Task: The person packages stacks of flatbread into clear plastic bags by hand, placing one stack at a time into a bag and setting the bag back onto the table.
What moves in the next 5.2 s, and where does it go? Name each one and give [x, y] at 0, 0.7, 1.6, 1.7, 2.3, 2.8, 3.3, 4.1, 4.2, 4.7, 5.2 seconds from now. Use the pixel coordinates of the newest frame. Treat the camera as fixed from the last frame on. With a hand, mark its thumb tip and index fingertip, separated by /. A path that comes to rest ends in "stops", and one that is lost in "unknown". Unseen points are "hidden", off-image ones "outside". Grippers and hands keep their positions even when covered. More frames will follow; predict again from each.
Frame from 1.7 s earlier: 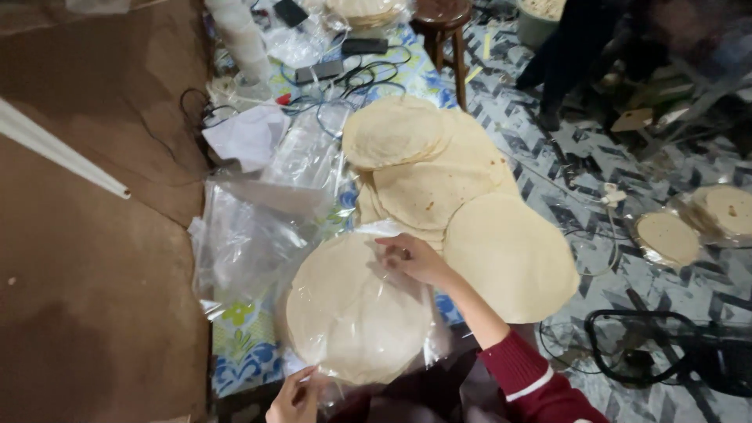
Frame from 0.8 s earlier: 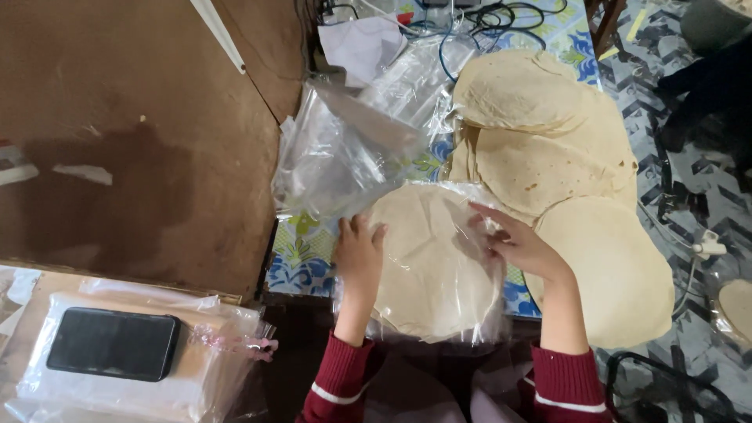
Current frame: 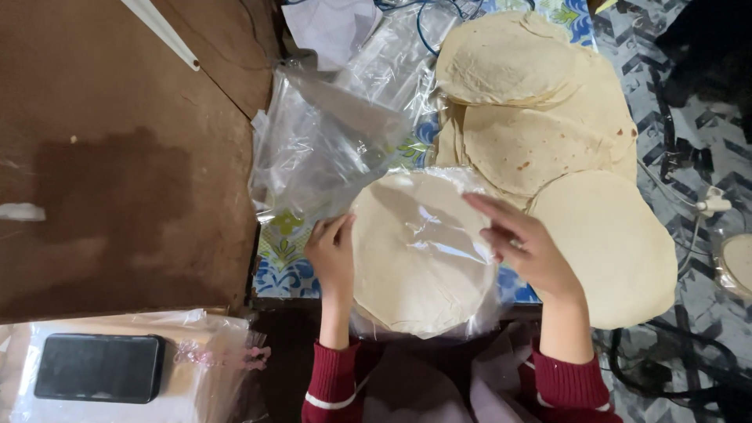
round flatbread: [603, 248] [603, 248] [603, 248] [603, 248] [603, 248] [603, 248] [603, 248] [603, 248] [603, 248] [623, 286] [422, 256]
left hand: [352, 219]/[347, 217] [317, 223]/[335, 225] [346, 295]/[346, 299] [348, 295]/[345, 298] [405, 233]/[401, 210] [322, 155]/[312, 135] [396, 241]/[375, 206] [333, 262]/[329, 248] [333, 267]/[326, 249] [402, 325]/[347, 268] [371, 269]/[358, 262]
right hand: [483, 239]/[466, 198] [505, 231]/[512, 196] [494, 303]/[489, 295] [495, 303]/[490, 295] [424, 248]/[431, 210] [421, 249]/[433, 207] [427, 240]/[440, 199] [534, 254]/[567, 235] [547, 244]/[553, 223] [703, 339]/[690, 334] [493, 225]/[487, 202]

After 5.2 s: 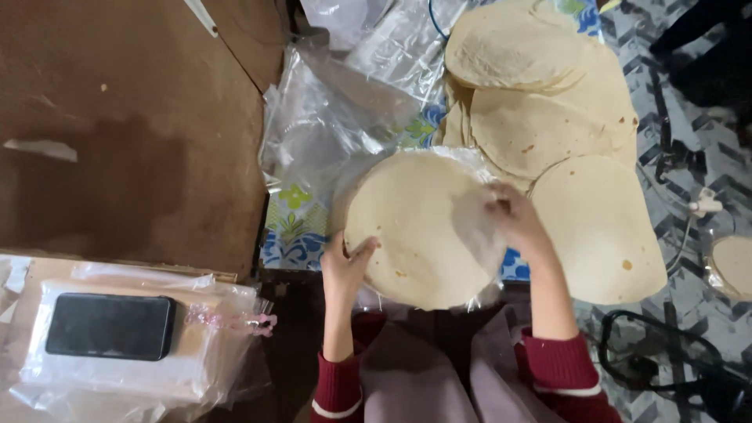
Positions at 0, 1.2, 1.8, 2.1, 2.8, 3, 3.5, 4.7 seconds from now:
clear plastic sheet: hidden hidden [342, 119] [353, 121] [438, 277] [422, 237] stops
left hand: [375, 243]/[362, 237] [328, 181]/[331, 176] [366, 141]/[363, 143] [327, 104]/[317, 126] [372, 187]/[372, 192] [365, 168]/[366, 166] [345, 198]/[321, 183] [343, 274]/[320, 250]
right hand: [494, 205]/[489, 184] [412, 261]/[412, 222] [413, 258]/[412, 219] [411, 259]/[421, 215] [556, 221]/[468, 218] [494, 206]/[465, 194] [486, 194]/[514, 156] [492, 264]/[508, 211]

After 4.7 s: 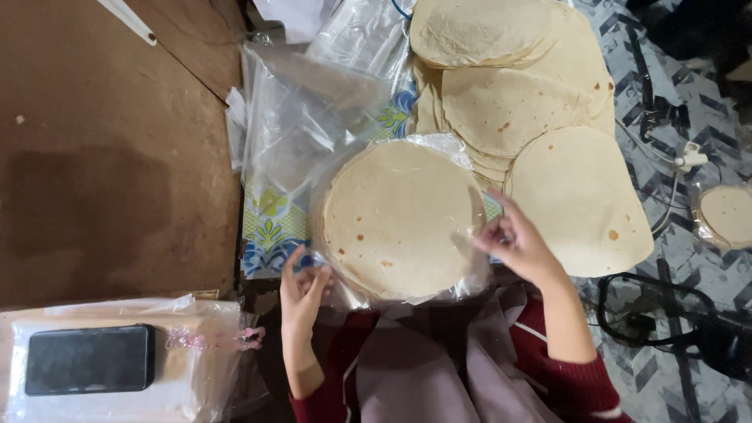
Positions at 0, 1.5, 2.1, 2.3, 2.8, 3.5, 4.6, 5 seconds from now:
round flatbread: [580, 201] [580, 201] [580, 201] [580, 201] [591, 211] [459, 364] [404, 212] [404, 212]
left hand: [325, 271]/[301, 249] [418, 232]/[383, 187] [416, 230]/[384, 187] unknown
right hand: [472, 245]/[483, 188] [515, 195]/[556, 170] [516, 195]/[535, 170] [522, 208]/[531, 185] [641, 235]/[628, 222] [540, 265]/[529, 257] [401, 240]/[401, 199] [403, 239]/[403, 199]

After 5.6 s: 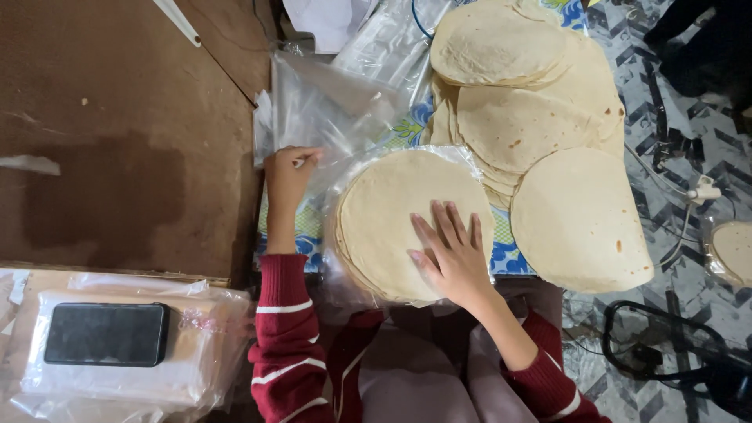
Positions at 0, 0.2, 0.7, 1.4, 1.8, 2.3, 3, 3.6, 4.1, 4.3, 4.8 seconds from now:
clear plastic sheet: [335, 123] [334, 125] [336, 121] [361, 187] [400, 339] [420, 362] [424, 226] [415, 233] stops
left hand: [318, 155]/[317, 148] [332, 159]/[311, 162] [329, 155]/[312, 157] [364, 161]/[367, 156] [307, 140]/[283, 121] [427, 353]/[464, 337] [353, 236]/[351, 226] [352, 301]/[356, 307] [353, 310]/[356, 315] stops
right hand: [414, 256]/[417, 217] [413, 256]/[417, 217] [414, 256]/[418, 215] [365, 239]/[369, 234] outside [514, 380]/[497, 347] [483, 269]/[476, 200] [495, 250]/[491, 220] [491, 282]/[497, 240] [495, 277]/[506, 237] [501, 277]/[525, 225]

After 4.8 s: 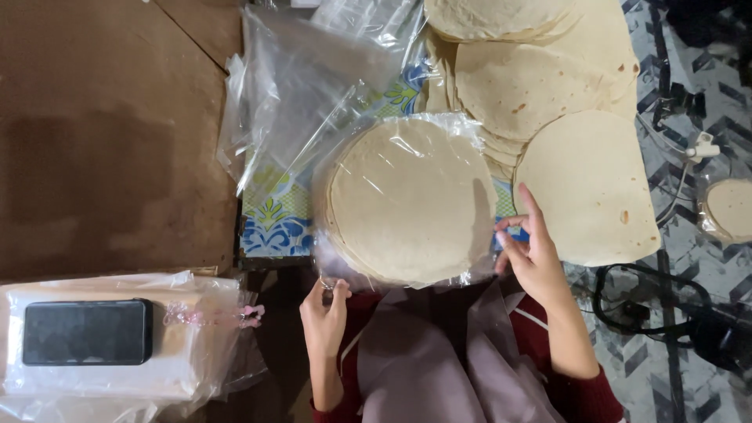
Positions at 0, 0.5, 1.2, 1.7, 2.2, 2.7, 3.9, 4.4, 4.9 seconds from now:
round flatbread: [586, 188] [586, 188] [586, 188] [586, 188] [586, 188] [586, 188] [586, 188] [586, 188] [603, 189]
left hand: [341, 281]/[343, 287] [303, 241]/[328, 247] [316, 170]/[312, 175] [323, 164]/[314, 168] [323, 196]/[318, 198] [320, 203]/[323, 207] [366, 218]/[340, 187] [359, 222]/[334, 192] [358, 221]/[335, 192]
right hand: [497, 243]/[522, 188] [487, 220]/[517, 167] [477, 143]/[473, 120] [478, 144]/[471, 118] [483, 159]/[489, 124] [490, 151]/[490, 113] [514, 196]/[546, 166] [552, 191]/[561, 180] [535, 186]/[538, 181]

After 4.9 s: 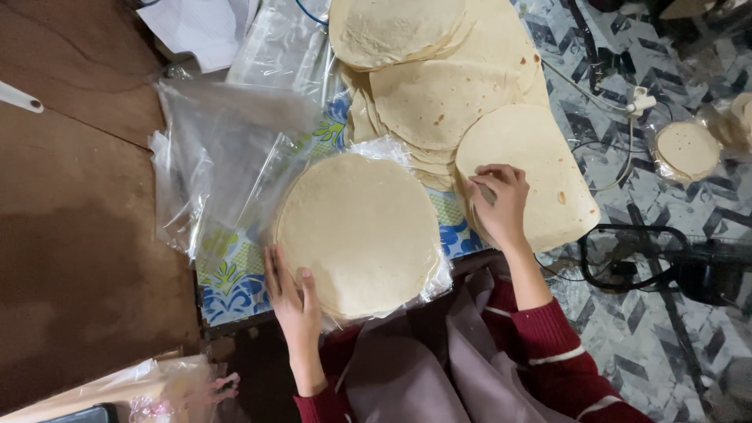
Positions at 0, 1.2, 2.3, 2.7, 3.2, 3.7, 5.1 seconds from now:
round flatbread: [526, 177] [421, 396] [338, 245] stops
clear plastic sheet: hidden hidden hidden [229, 166] [233, 159] [234, 156] [353, 238]
left hand: [306, 269]/[277, 246] [380, 340]/[379, 308] [236, 248]/[225, 249] [238, 235]/[219, 240] [217, 236]/[202, 227] [231, 224]/[207, 214] [277, 266]/[289, 270]
right hand: [471, 186]/[473, 180] [525, 406]/[528, 401] [382, 236]/[376, 194] [352, 280]/[340, 236] [357, 276]/[343, 234] [359, 275]/[346, 233] [374, 185]/[384, 177]

